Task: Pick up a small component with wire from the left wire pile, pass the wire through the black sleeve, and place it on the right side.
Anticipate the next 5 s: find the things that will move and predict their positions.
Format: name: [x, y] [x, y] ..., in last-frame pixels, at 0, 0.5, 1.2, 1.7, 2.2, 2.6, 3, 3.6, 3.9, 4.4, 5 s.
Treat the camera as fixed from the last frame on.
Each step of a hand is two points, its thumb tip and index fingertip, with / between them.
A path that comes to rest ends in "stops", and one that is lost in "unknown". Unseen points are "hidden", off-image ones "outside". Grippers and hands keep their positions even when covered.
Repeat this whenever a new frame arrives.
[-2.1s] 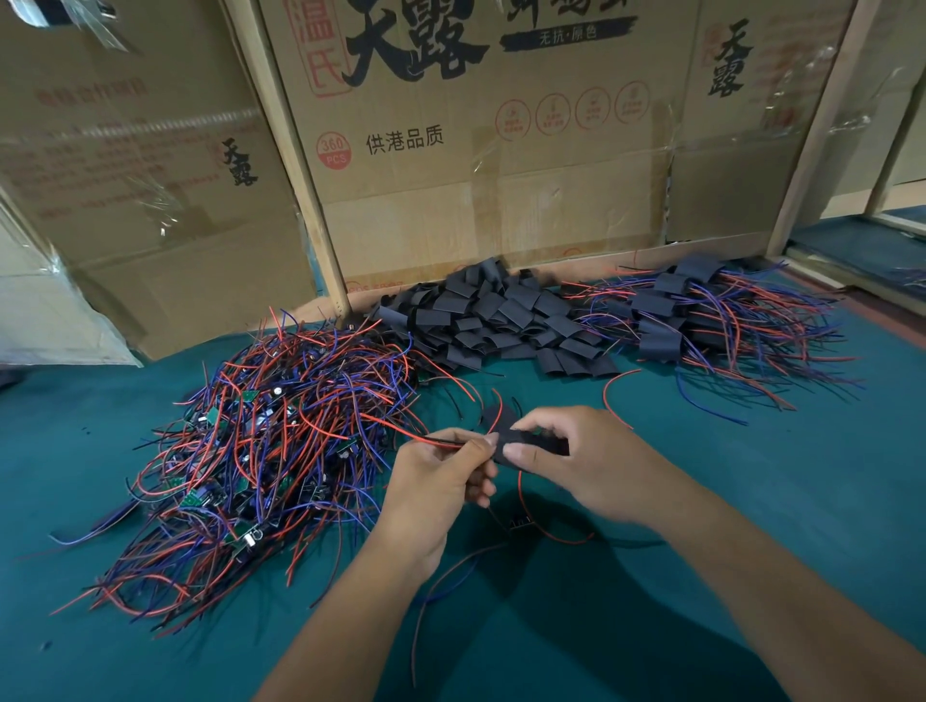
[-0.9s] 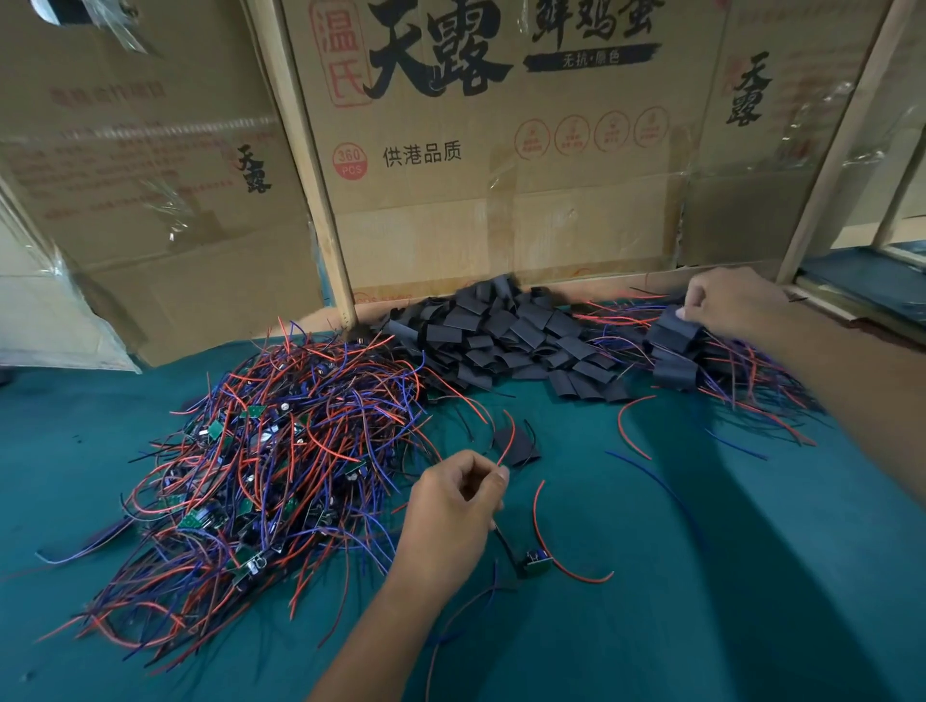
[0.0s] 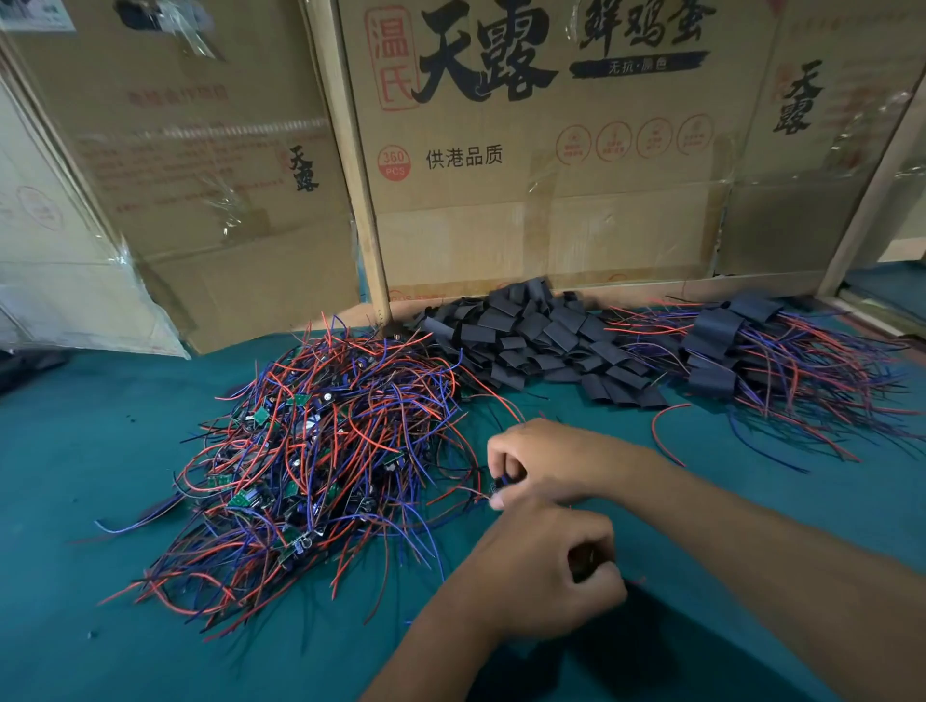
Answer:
small circuit board with wires: [501, 485] [539, 422] [557, 423] [534, 423] [476, 418] [473, 427] [469, 432] [476, 426] [474, 422] [491, 436] [492, 449]
flat black sleeve: hidden hidden hidden hidden hidden hidden hidden [623, 389] [626, 393] [685, 421] [669, 473]
left hand: [605, 561]/[597, 572] [606, 532]/[591, 534] [565, 445]/[561, 446] [549, 435]/[539, 433] [477, 420]/[484, 427] [458, 409]/[477, 421] [451, 404]/[474, 426] [493, 424]/[492, 420] [490, 423]/[490, 417] [488, 422]/[496, 421] [488, 428]/[494, 435]
right hand: [487, 502]/[497, 479] [535, 426]/[542, 415] [557, 437]/[559, 397] [574, 438]/[552, 396] [621, 412]/[615, 411] [656, 399]/[646, 407] [620, 367]/[635, 365] [626, 368]/[641, 356] [626, 416]/[633, 398] [689, 401]/[667, 412] [637, 471]/[622, 464]

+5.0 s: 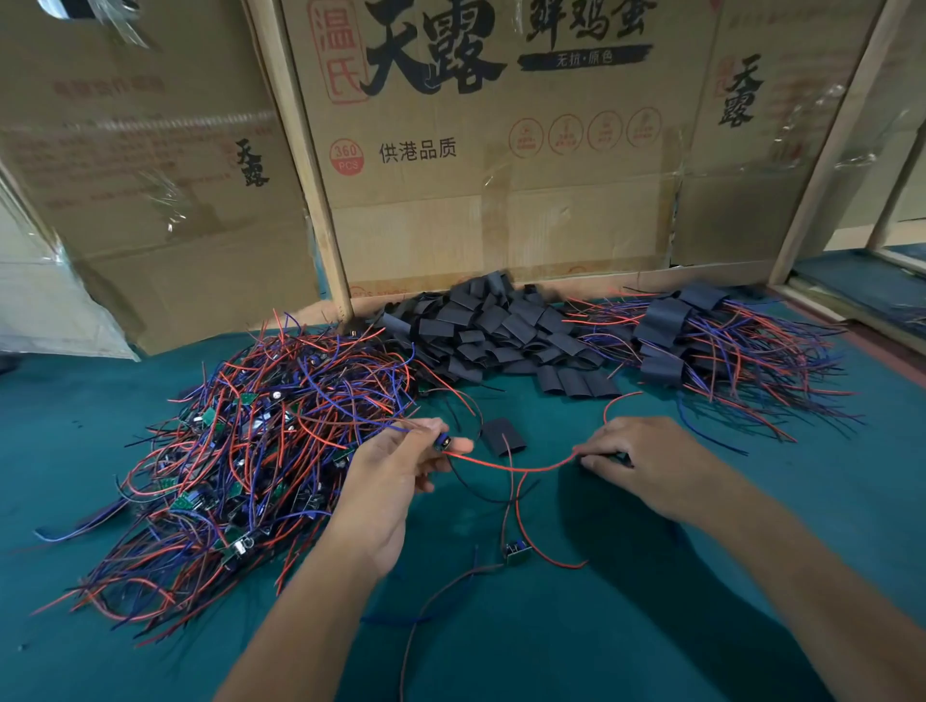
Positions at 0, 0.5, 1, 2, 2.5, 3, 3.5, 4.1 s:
small circuit board with wires: [440, 441] [438, 456] [432, 456] [451, 442] [466, 440] [422, 414] [413, 427] [397, 436]
flat black sleeve: [613, 459] [604, 463] [614, 461] [531, 477] [546, 473] [589, 461] [577, 456] [602, 492]
left hand: [432, 421]/[440, 427] [466, 467]/[444, 443] [466, 459]/[435, 440] [485, 452]/[466, 428] [503, 463]/[509, 453] [454, 426]/[471, 447] [503, 451]/[516, 463] [487, 442]/[500, 453]
right hand: [582, 458]/[570, 452] [586, 471]/[574, 443] [604, 480]/[576, 437] [492, 494]/[495, 495] [502, 488]/[502, 489] [542, 475]/[546, 482] [534, 454]/[523, 463] [574, 522]/[563, 479]

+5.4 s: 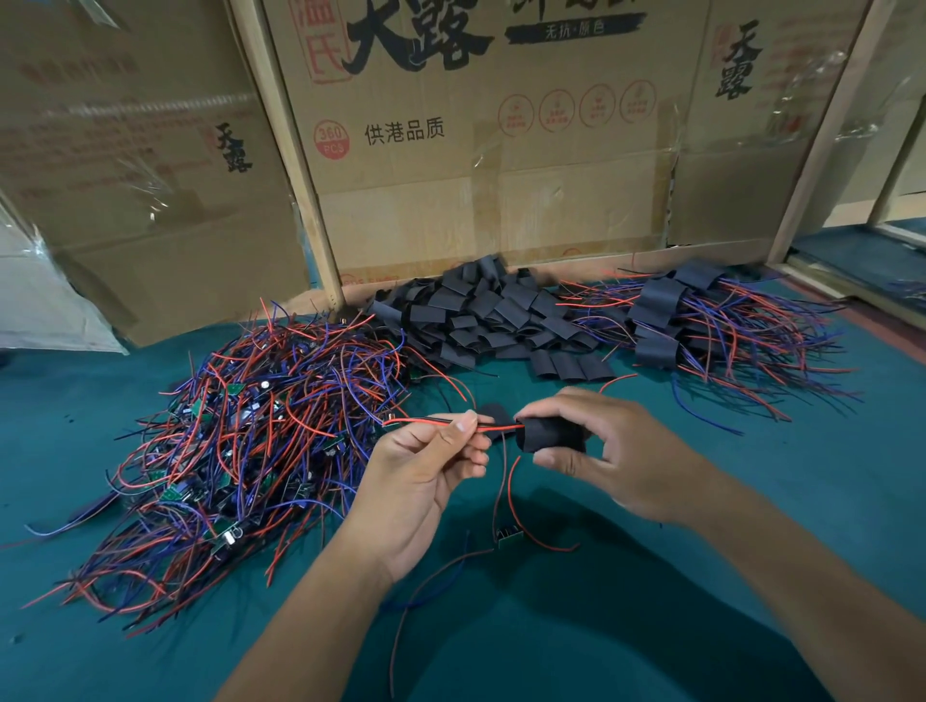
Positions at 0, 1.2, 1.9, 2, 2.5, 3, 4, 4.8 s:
small circuit board with wires: [382, 423] [448, 427] [491, 438] [492, 439] [494, 439] [502, 448] [513, 452] [573, 345]
flat black sleeve: [551, 434] [516, 463] [521, 445] [522, 446] [522, 447] [519, 452] [524, 452] [573, 344]
left hand: [472, 423]/[490, 433] [463, 438]/[484, 448] [480, 436]/[479, 438] [480, 435]/[478, 438] [484, 440]/[474, 453] [490, 443]/[481, 460] [481, 449]/[494, 455] [491, 444]/[493, 446]
right hand: [531, 449]/[517, 420] [503, 472]/[523, 442] [503, 459]/[512, 426] [501, 460]/[511, 428] [499, 463]/[509, 421] [496, 470]/[504, 426] [506, 454]/[510, 450] [582, 338]/[583, 350]

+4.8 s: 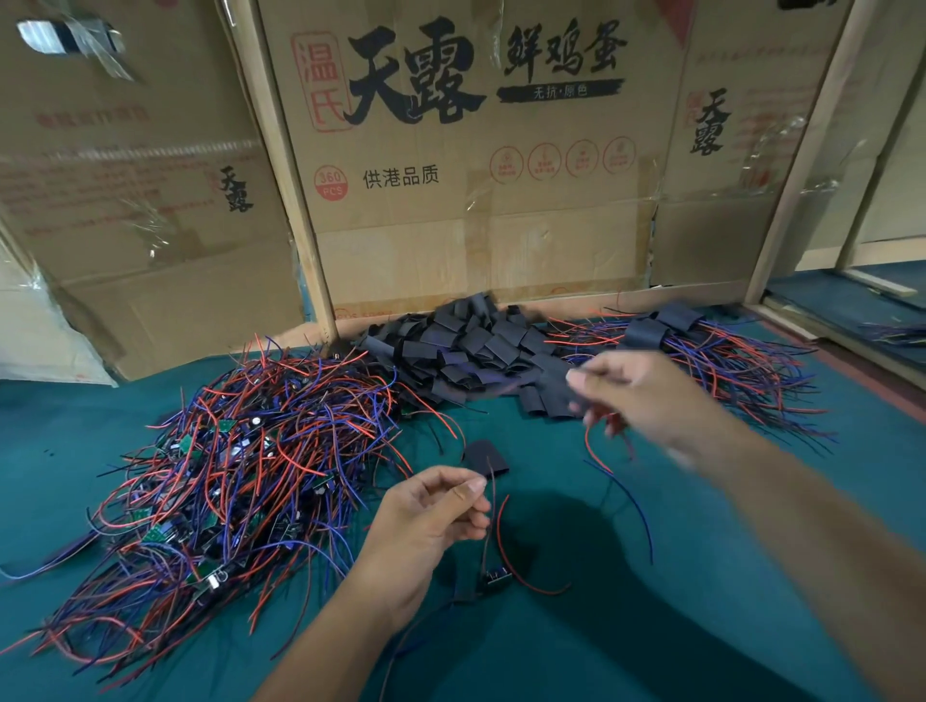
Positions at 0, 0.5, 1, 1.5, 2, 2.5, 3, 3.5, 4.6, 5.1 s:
flat black sleeve: [561, 386] [628, 348] [678, 319] stops
small circuit board with wires: hidden hidden hidden hidden [328, 473] [524, 424] [537, 414] [520, 425] [509, 436] [469, 475]
left hand: [481, 485]/[483, 487] [482, 487]/[485, 491] [439, 497]/[463, 495] [400, 477]/[424, 467] [434, 490]/[462, 479] [473, 511]/[480, 535] [405, 445]/[408, 464] [494, 485]/[473, 453] [530, 499]/[516, 534] [474, 468]/[495, 449]
right hand: [570, 380]/[571, 391] [663, 305]/[681, 315] [369, 429]/[371, 436] [302, 498]/[326, 468] [331, 444]/[340, 436] [524, 403]/[508, 437] [546, 404]/[534, 423] [526, 417]/[513, 431] [515, 424]/[489, 440] [467, 453]/[449, 479]

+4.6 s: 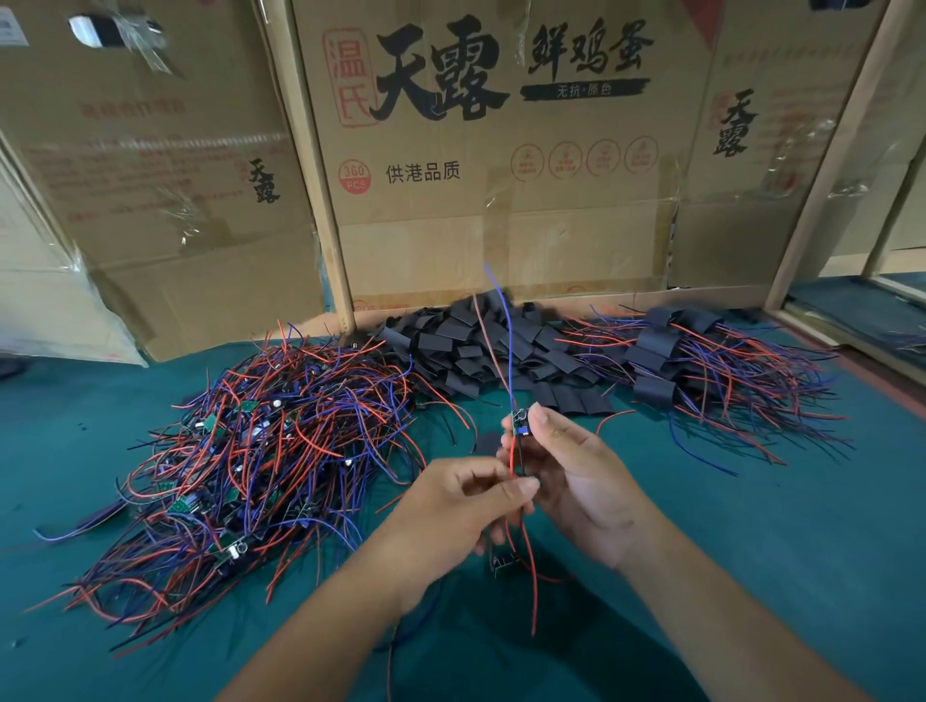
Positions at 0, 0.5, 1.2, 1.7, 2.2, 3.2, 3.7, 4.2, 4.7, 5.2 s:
small circuit board with wires: [521, 424] [480, 460] [447, 451] [448, 461] [446, 464] [428, 461] [437, 468] [441, 471] [340, 425] [290, 422]
flat black sleeve: hidden hidden hidden hidden hidden [484, 452] [485, 460] [487, 475] [463, 492] [453, 533]
left hand: [539, 486]/[524, 519] [485, 453]/[507, 437] [442, 442]/[465, 437] [448, 446]/[471, 442] [446, 445]/[467, 451] [432, 450]/[451, 452] [443, 458]/[460, 463] [444, 457]/[464, 462] [353, 388]/[367, 415] [291, 391]/[312, 413]
right hand: [528, 413]/[501, 428] [479, 439]/[461, 463] [556, 362]/[554, 369] [547, 347]/[542, 347] [539, 356]/[538, 360] [494, 462]/[501, 462] [475, 482]/[461, 436] [464, 500]/[459, 465] [450, 513]/[455, 515] [436, 557]/[458, 545]

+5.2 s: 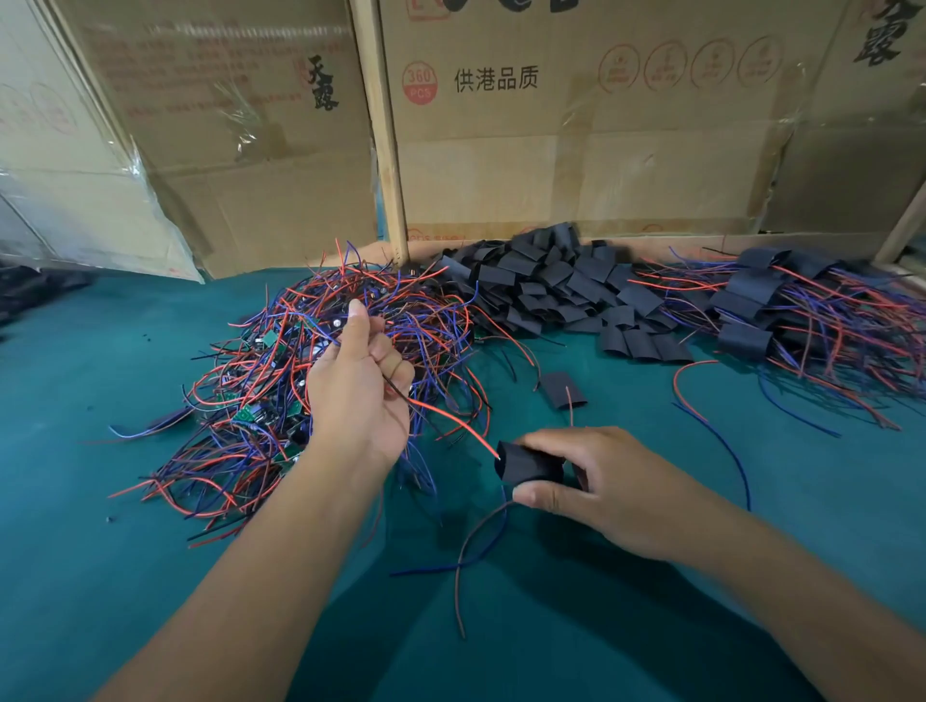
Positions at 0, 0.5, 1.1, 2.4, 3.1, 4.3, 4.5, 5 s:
small circuit board with wires: [357, 337] [347, 343] [346, 336] [541, 363] [559, 375] [544, 363] [542, 364] [542, 376]
flat black sleeve: [528, 465] [498, 470] [506, 473] [584, 380] [589, 381] [547, 364] [545, 365] [543, 376]
left hand: [358, 305]/[381, 329] [347, 302]/[371, 324] [346, 297]/[369, 322] [547, 369]/[541, 351] [541, 369]/[554, 388] [542, 364]/[562, 360] [543, 358]/[562, 360] [558, 379]/[553, 350]
right hand: [513, 486]/[529, 479] [491, 491]/[483, 493] [506, 476]/[472, 477] [560, 399]/[565, 359] [571, 396]/[576, 355] [577, 400]/[576, 412] [590, 391]/[586, 405] [586, 395]/[582, 411]

